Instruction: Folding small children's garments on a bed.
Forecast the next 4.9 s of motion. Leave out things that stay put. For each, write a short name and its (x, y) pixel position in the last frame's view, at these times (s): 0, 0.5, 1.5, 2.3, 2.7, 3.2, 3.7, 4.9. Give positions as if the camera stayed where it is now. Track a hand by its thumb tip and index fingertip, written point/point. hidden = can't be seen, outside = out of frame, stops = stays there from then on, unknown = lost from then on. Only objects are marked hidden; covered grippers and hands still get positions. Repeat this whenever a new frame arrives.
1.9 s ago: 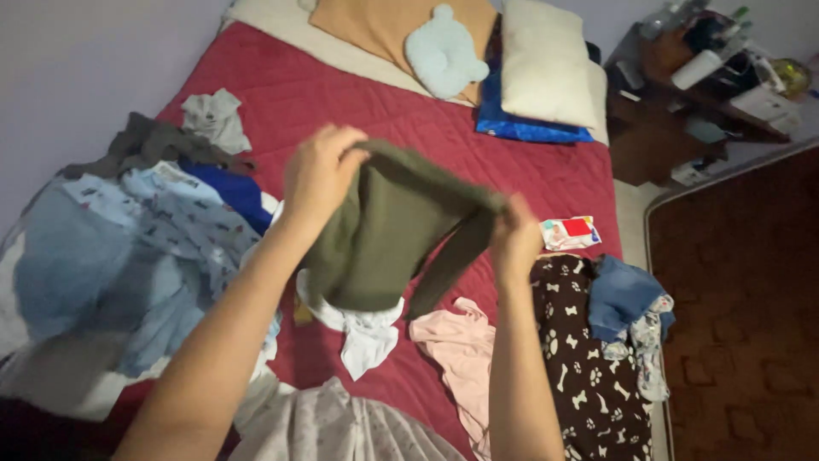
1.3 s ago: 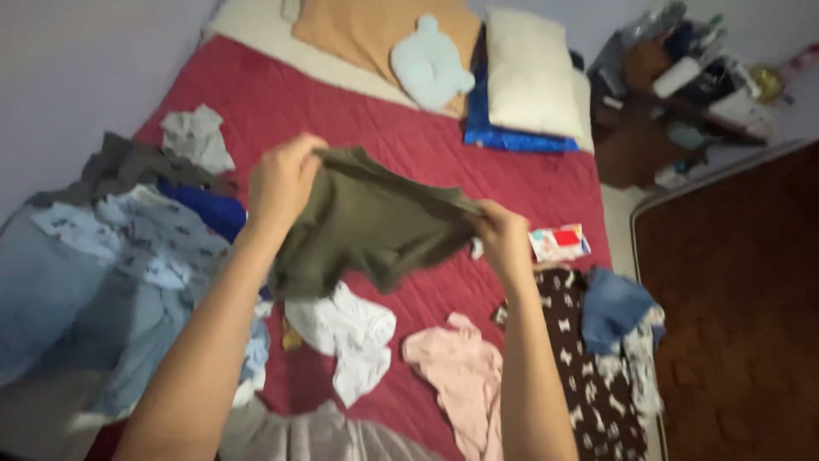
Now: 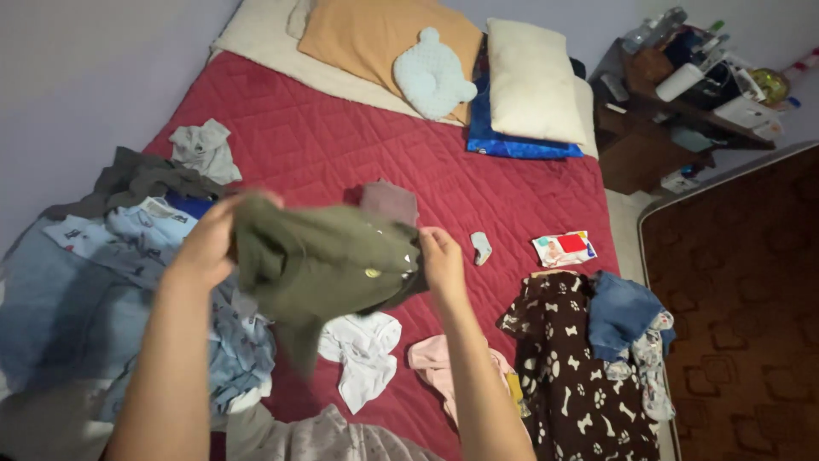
olive green child's top: (326, 269) (403, 290) (342, 298) (321, 267) (333, 265) (385, 270) (355, 260) (400, 229)
left hand: (254, 206)/(272, 203) (378, 244)/(390, 225) (307, 218)/(307, 209) (317, 189)/(304, 176) (271, 194)/(276, 151) (302, 220)/(317, 221) (338, 231)/(339, 204) (366, 268)/(364, 231)
right hand: (427, 232)/(423, 229) (386, 260)/(398, 242) (400, 327)/(408, 308) (292, 305)/(346, 212) (447, 266)/(446, 258) (489, 233)/(502, 202) (461, 227)/(461, 211) (460, 209)/(467, 179)

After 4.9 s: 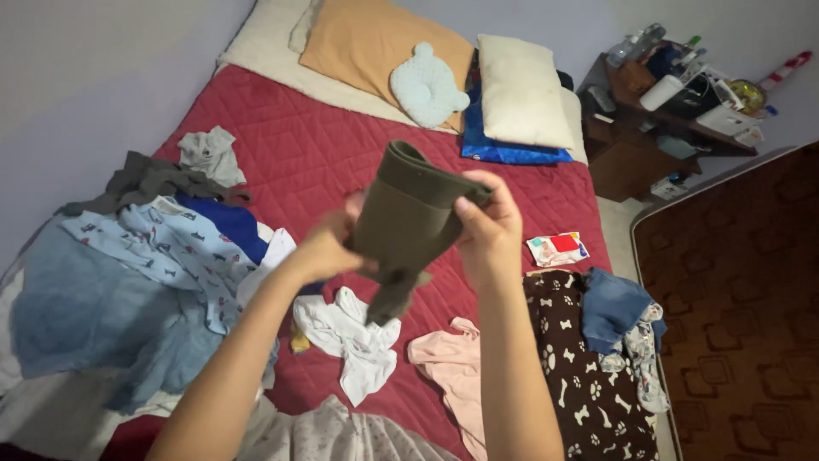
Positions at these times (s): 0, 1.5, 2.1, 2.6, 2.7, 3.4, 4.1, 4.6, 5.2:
olive green child's top: (403, 224) (397, 264) (410, 262) (402, 262) (407, 254) (365, 272) (359, 300) (384, 249) (380, 267)
left hand: (372, 264)/(369, 230) (381, 288)/(372, 255) (360, 272)/(355, 260) (367, 238)/(377, 225) (369, 235)/(380, 221) (356, 230)/(367, 236) (369, 232)/(379, 226) (355, 251)/(347, 237) (360, 227)/(388, 243)
right hand: (458, 202)/(464, 175) (403, 239)/(406, 231) (441, 228)/(438, 226) (439, 233)/(432, 227) (449, 231)/(443, 221) (389, 295)/(392, 274) (370, 277)/(363, 257) (413, 243)/(399, 234) (413, 247)/(398, 246)

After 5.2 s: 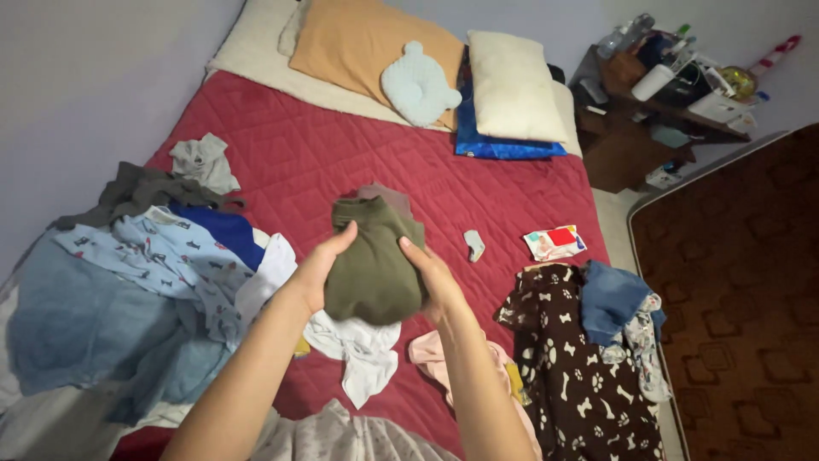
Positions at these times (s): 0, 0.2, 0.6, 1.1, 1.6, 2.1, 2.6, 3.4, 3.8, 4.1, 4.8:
olive green child's top: (374, 262) (366, 267) (374, 314) (350, 326) (401, 265) (343, 297) (380, 281) (372, 274) (380, 238) (385, 198) (382, 189)
left hand: (352, 223)/(381, 238) (351, 240)/(372, 246) (367, 311)/(384, 287) (369, 285)/(379, 290) (316, 261)/(337, 266) (301, 258)/(364, 255) (374, 305)/(381, 289) (368, 302)/(368, 282) (372, 271)/(355, 240) (377, 233)/(365, 192) (373, 239)/(373, 228)
right hand: (406, 241)/(391, 241) (415, 241)/(411, 231) (385, 244)/(388, 244) (353, 340)/(361, 260) (407, 279)/(422, 245) (343, 288)/(382, 240) (408, 253)/(423, 251) (406, 271)/(385, 279) (405, 249)/(402, 246) (403, 220)/(409, 209) (383, 242)/(390, 210)

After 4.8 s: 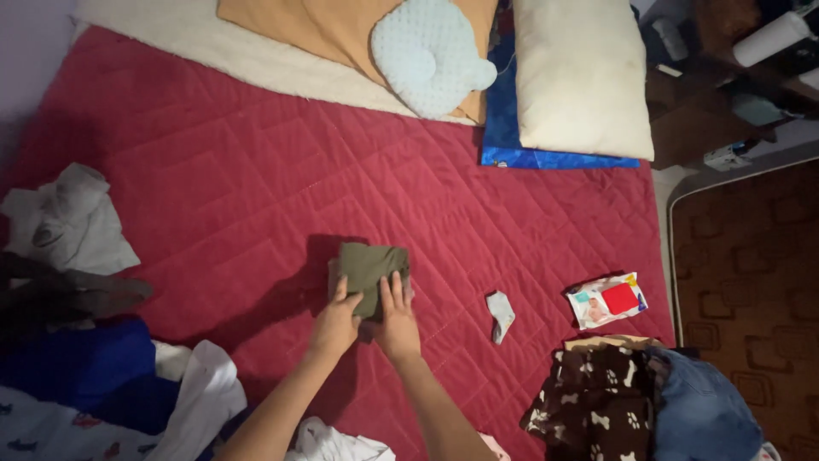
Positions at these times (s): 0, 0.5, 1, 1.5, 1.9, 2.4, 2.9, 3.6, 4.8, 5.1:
olive green child's top: (371, 275) (366, 289) (366, 296) (380, 292) stops
white baby garment: (339, 446) (339, 446) (339, 446) (339, 446) (339, 446) (339, 446) outside outside outside outside
left hand: (357, 317)/(358, 297) (357, 323)/(354, 312) (350, 323)/(344, 304) (313, 360)/(299, 327) (293, 421)/(280, 384) outside outside outside outside outside
right hand: (370, 330)/(383, 281) (380, 331)/(380, 299) (377, 350)/(397, 306) (388, 368)/(417, 326) (381, 422)/(406, 386) outside outside outside outside outside

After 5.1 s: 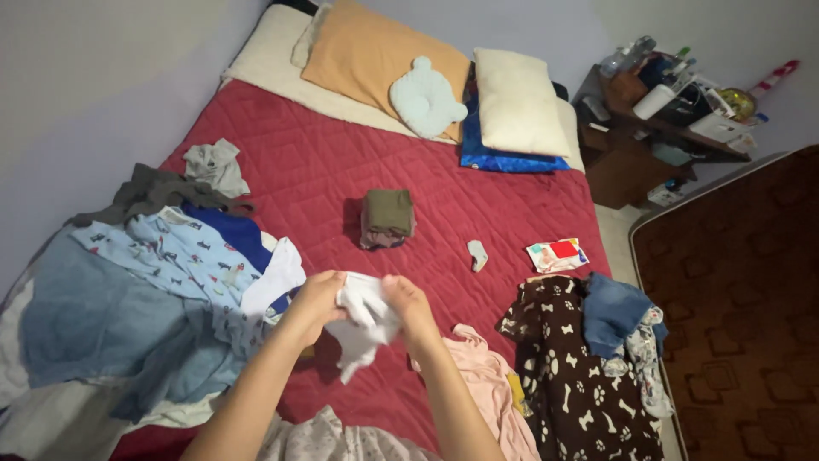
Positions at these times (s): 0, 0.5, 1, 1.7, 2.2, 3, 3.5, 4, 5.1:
white baby garment: (362, 320) (364, 322) (355, 334) (362, 310) (365, 324) (382, 321) (391, 286) (327, 326) (351, 322)
left hand: (343, 273)/(356, 281) (321, 292)/(326, 285) (354, 293)/(354, 273) (335, 274)/(344, 270) (342, 302)/(344, 281) (356, 308)/(359, 282) (352, 277)/(360, 255) (350, 269)/(356, 245) (374, 261)/(389, 254)
right hand: (387, 287)/(382, 293) (408, 300)/(390, 295) (385, 317)/(385, 313) (383, 312)/(385, 292) (392, 298)/(374, 292) (414, 306)/(393, 272) (415, 280)/(437, 253) (396, 277)/(396, 275) (384, 292)/(395, 263)

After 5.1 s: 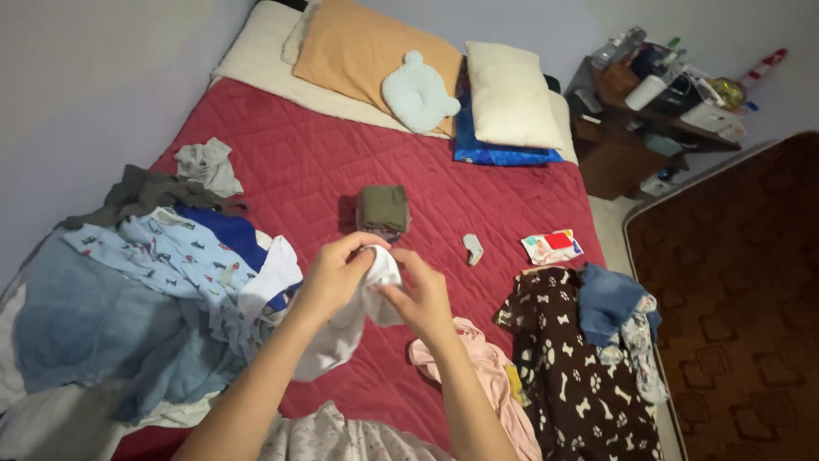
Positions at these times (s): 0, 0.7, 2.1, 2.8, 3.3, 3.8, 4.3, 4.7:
white baby garment: (348, 314) (410, 303) (373, 277) (397, 289) (380, 311) (364, 281) (353, 300) (371, 281)
left hand: (370, 251)/(385, 244) (374, 316)/(367, 303) (363, 258)/(381, 240) (386, 272)/(370, 250) (389, 276)/(385, 261) (337, 239)/(347, 245) (336, 239)/(337, 236) (334, 250)/(353, 236)
right hand: (381, 282)/(391, 253) (474, 205)/(464, 214) (393, 274)/(403, 233) (412, 235)/(402, 243) (414, 242)/(417, 213) (436, 261)/(435, 248) (398, 268)/(401, 267) (445, 234)/(450, 239)

